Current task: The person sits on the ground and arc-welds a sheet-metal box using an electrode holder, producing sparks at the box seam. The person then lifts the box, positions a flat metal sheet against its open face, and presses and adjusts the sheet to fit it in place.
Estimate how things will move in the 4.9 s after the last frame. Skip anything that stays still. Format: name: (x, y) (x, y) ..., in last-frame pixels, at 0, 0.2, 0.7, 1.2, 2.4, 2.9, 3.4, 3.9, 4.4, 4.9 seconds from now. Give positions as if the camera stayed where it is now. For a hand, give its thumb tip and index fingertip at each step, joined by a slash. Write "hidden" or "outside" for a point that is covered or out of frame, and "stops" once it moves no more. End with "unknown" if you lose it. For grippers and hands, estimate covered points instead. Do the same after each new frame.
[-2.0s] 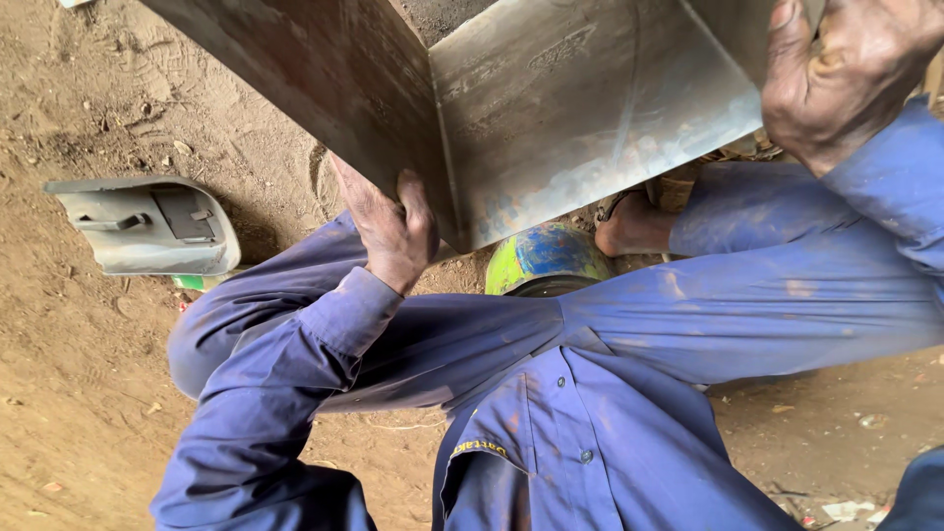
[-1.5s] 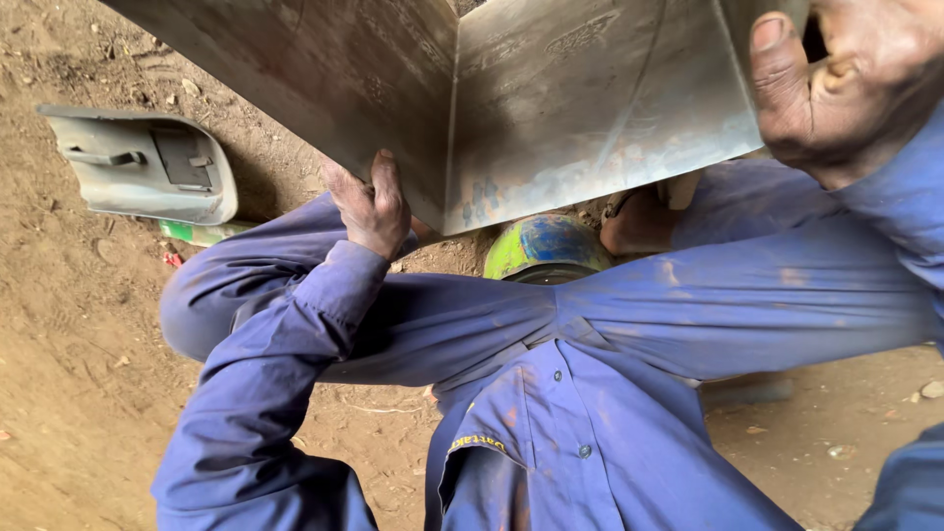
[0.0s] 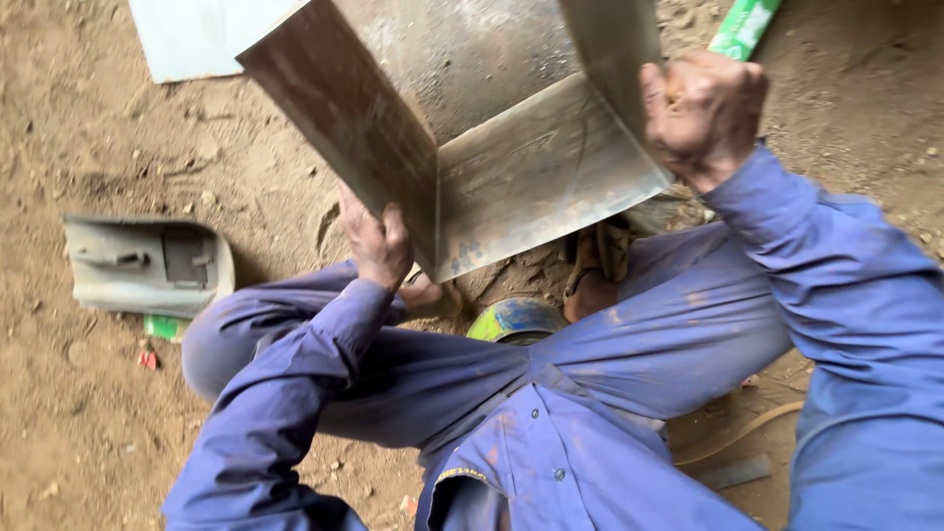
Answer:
open sheet-metal box: (472, 96) (474, 86) (471, 48) outside outside outside outside outside outside outside
left hand: (393, 208)/(364, 168) (390, 204)/(357, 156) (387, 172)/(358, 122) (339, 46)/(334, 12) (390, 104)/(356, 48) (378, 100)/(353, 58) (373, 95)/(339, 55) (375, 91)/(344, 59) (375, 91)/(347, 61) (384, 91)/(351, 61)
right hand: (659, 70)/(678, 107) (657, 60)/(678, 100) (664, 18)/(674, 58) outside (668, 32)/(680, 43) (677, 30)/(691, 42) outside/(701, 34) (658, 4)/(687, 25) (661, 3)/(687, 25) (659, 9)/(694, 29)

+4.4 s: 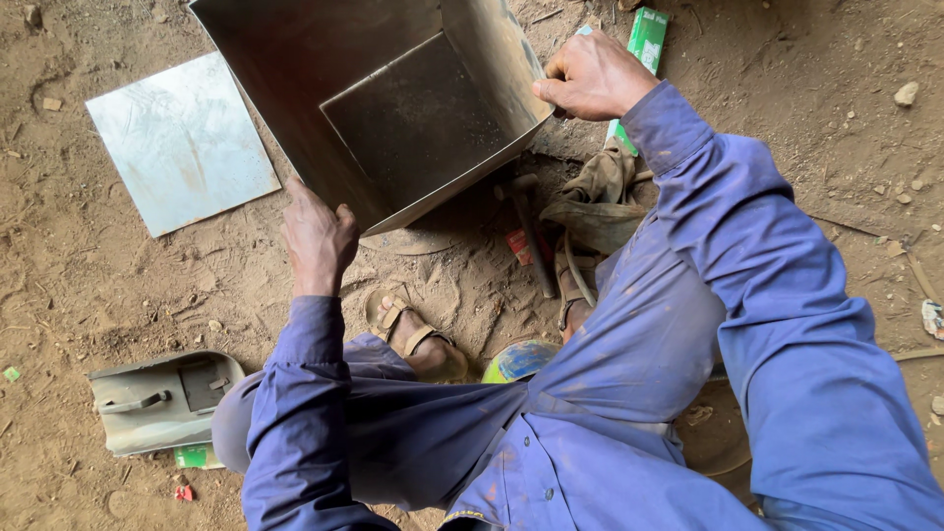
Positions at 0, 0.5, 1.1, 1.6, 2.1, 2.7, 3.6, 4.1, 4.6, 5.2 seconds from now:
open sheet-metal box: (376, 86) (380, 92) (383, 104) (384, 100) (381, 96) (375, 87) (399, 118) (374, 124) (378, 109) (376, 98)
left hand: (334, 207)/(304, 191) (340, 206)/(307, 191) (342, 216)/(317, 205) (339, 211)/(312, 206) (335, 207)/(317, 205) (335, 207)/(312, 202) (301, 214)/(297, 221) (322, 221)/(330, 247) (335, 224)/(338, 247) (340, 228)/(341, 240)
right hand: (541, 87)/(569, 95) (542, 90)/(577, 96) (539, 91)/(572, 93) (538, 93)/(572, 93) (541, 90)/(575, 98) (537, 92)/(578, 98) (531, 66)/(555, 73) (550, 106)/(530, 95) (570, 106)/(550, 103) (583, 111)/(554, 105)

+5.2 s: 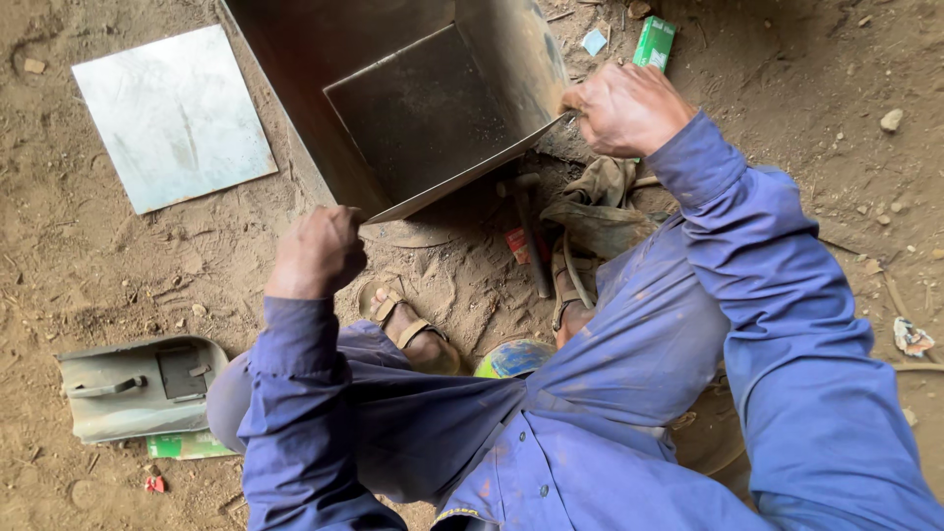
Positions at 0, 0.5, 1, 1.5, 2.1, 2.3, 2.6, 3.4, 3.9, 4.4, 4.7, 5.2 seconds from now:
open sheet-metal box: (395, 81) (395, 79) (399, 74) (388, 69) (398, 52) stops
left hand: (347, 212)/(347, 226) (352, 232)/(355, 219) (348, 235)/(350, 221) (354, 235)/(353, 223) (357, 242)/(355, 224) (362, 242)/(360, 220) (358, 241)/(357, 220) (361, 243)/(360, 219) (344, 211)/(344, 220) (352, 230)/(353, 221) (355, 240)/(348, 218) (347, 228)/(341, 219)
right hand: (604, 109)/(574, 102) (606, 112)/(572, 100) (608, 74)/(592, 80) (602, 113)/(566, 103) (606, 100)/(581, 105) (600, 117)/(584, 114) (604, 111)/(582, 108) (604, 106)/(577, 106) (603, 117)/(591, 123) (602, 121)/(573, 108) (600, 108)/(572, 101) (600, 99)/(577, 99)

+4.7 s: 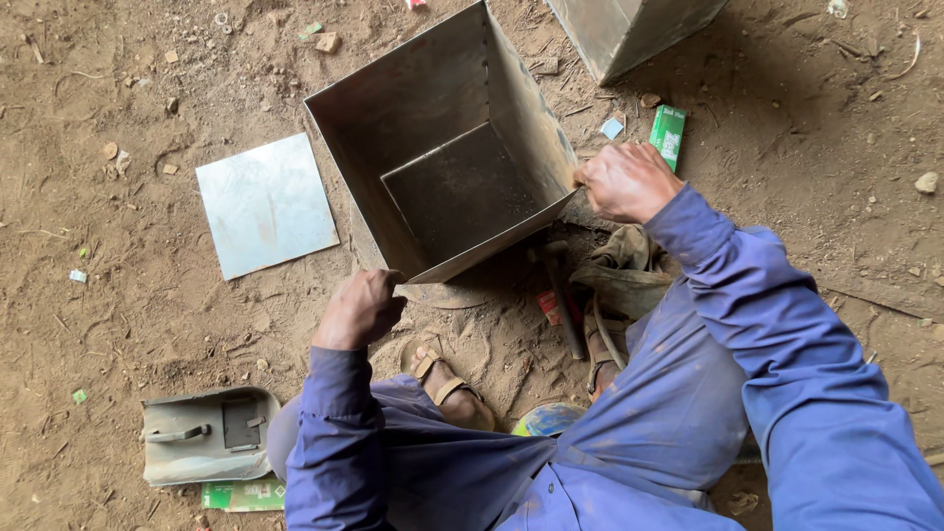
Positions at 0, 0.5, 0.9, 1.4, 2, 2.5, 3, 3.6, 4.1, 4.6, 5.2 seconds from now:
open sheet-metal box: (444, 148) (442, 146) (444, 148) (443, 148) (442, 156) (442, 176) (441, 184) (435, 179) (441, 177) (431, 169) (433, 173)
left hand: (399, 296)/(394, 277) (393, 286)/(389, 278) (396, 281)/(397, 282) (393, 279)/(390, 285) (408, 295)/(401, 278) (376, 280)/(371, 275) (384, 270)/(384, 274) (397, 261)/(387, 263) (400, 265)/(390, 268) (369, 256)/(363, 270) (360, 232)/(335, 217)
right hand: (605, 182)/(581, 178) (605, 176)/(586, 176) (605, 182)/(592, 185) (603, 182)/(588, 182) (600, 185)/(586, 182) (582, 164)/(588, 162) (563, 172)/(577, 172) (559, 170)/(584, 176) (559, 167)/(587, 166) (553, 184)/(577, 194) (536, 160)/(554, 135)

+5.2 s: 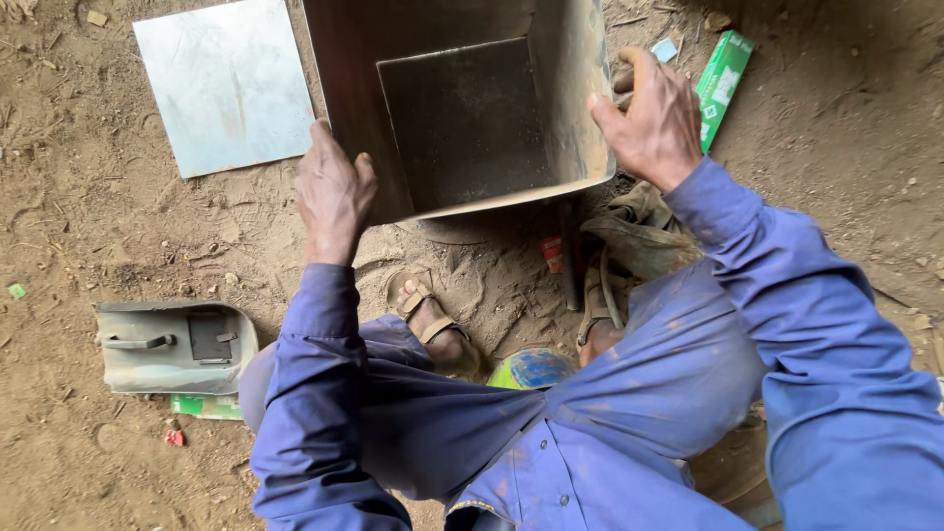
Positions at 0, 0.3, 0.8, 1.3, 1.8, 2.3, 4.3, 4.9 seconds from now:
open sheet-metal box: (460, 91) (458, 88) (450, 75) (446, 78) (443, 71) (456, 44) (686, 85) (496, 65)
left hand: (357, 155)/(327, 133) (355, 159)/(322, 126) (367, 165)/(314, 120) (360, 164)/(311, 121) (362, 158)/(325, 135) (370, 148)/(302, 100) unknown
right hand: (598, 96)/(625, 63) (580, 107)/(613, 58) (576, 107)/(614, 52) (569, 106)/(601, 66) (565, 90)/(599, 60) (562, 94)/(598, 59) (684, 61)/(735, 14) (598, 87)/(633, 32)

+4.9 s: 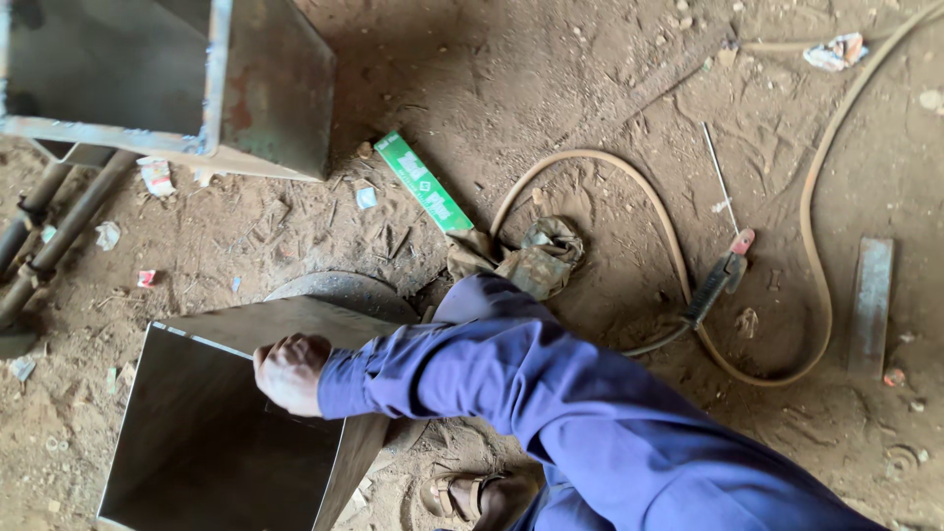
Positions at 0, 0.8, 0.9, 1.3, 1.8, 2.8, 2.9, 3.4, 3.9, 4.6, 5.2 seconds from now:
open sheet-metal box: (243, 428) (238, 448) (233, 452) stops
left hand: (272, 470)/(241, 507) (272, 524)/outside (269, 528)/outside outside outside stops
right hand: (285, 379)/(259, 343) (279, 389)/(263, 352) (281, 389)/(267, 350) (283, 391)/(271, 349) (283, 393)/(276, 355) stops

